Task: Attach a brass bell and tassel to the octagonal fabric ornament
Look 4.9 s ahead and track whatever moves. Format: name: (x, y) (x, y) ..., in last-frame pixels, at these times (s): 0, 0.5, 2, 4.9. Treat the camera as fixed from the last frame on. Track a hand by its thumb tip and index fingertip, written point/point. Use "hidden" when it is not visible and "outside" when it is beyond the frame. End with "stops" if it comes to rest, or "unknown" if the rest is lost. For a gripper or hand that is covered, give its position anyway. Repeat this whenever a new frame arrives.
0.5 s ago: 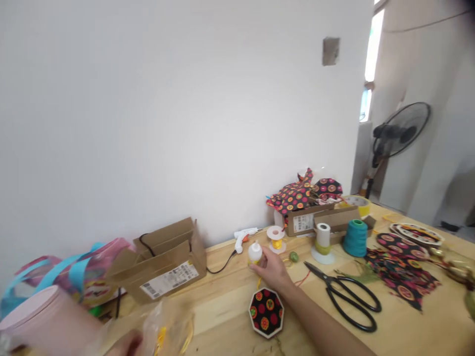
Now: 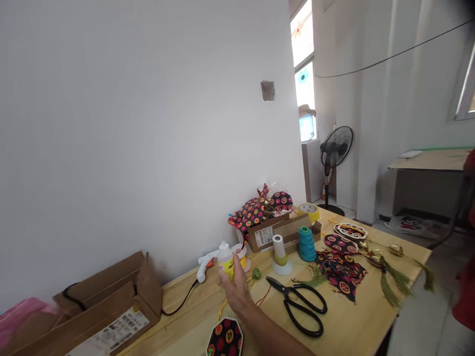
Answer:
white glue bottle with yellow label: (226, 261) (219, 270) (228, 285) (228, 281)
right hand: (222, 270)/(225, 252) (225, 275)/(225, 264) (223, 294)/(226, 285) (218, 301)/(223, 280)

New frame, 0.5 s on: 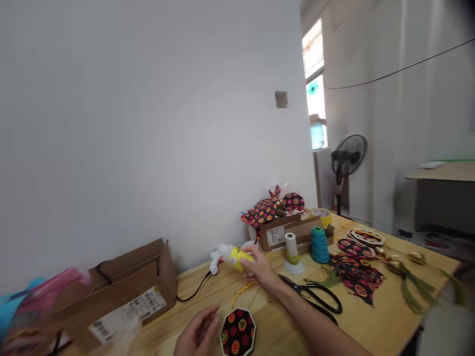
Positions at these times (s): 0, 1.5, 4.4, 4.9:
white glue bottle with yellow label: (235, 257) (242, 274) (243, 269) (238, 277)
right hand: (241, 261)/(241, 253) (237, 281)/(240, 275) (233, 286)/(238, 268) (228, 297)/(238, 277)

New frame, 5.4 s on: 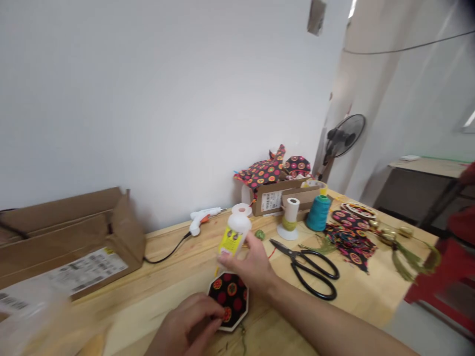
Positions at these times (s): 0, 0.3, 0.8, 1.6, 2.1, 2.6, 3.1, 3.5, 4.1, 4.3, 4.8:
white glue bottle with yellow label: (233, 237) (228, 242) (222, 250) (220, 253) (221, 252) (220, 253) (221, 252) (219, 254) stops
left hand: (219, 321)/(227, 323) (223, 331)/(232, 335) (221, 336)/(234, 342) (220, 337)/(234, 345) (220, 337)/(234, 346) (221, 337)/(233, 346) (222, 337)/(234, 344) stops
right hand: (217, 256)/(227, 242) (216, 260)/(224, 247) (208, 272)/(218, 258) (206, 274)/(216, 261) (207, 274)/(217, 261) (205, 275)/(216, 261) (206, 274)/(217, 261) (205, 277)/(215, 263) stops

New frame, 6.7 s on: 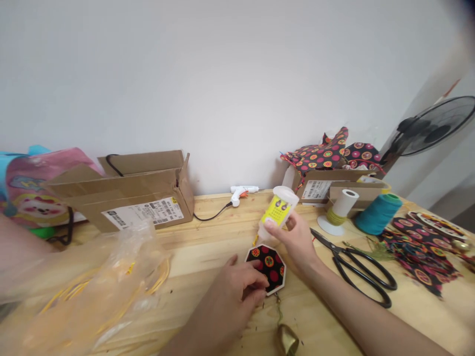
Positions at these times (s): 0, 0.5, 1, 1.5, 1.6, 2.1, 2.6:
white glue bottle with yellow label: (277, 212) (288, 204) (292, 202) stops
left hand: (262, 291)/(273, 297) (251, 251)/(255, 249) (253, 249)/(257, 249) (252, 255)/(258, 249) (253, 256)/(258, 250) stops
right hand: (265, 222)/(269, 215) (278, 209)/(280, 207) (282, 208)/(284, 203) stops

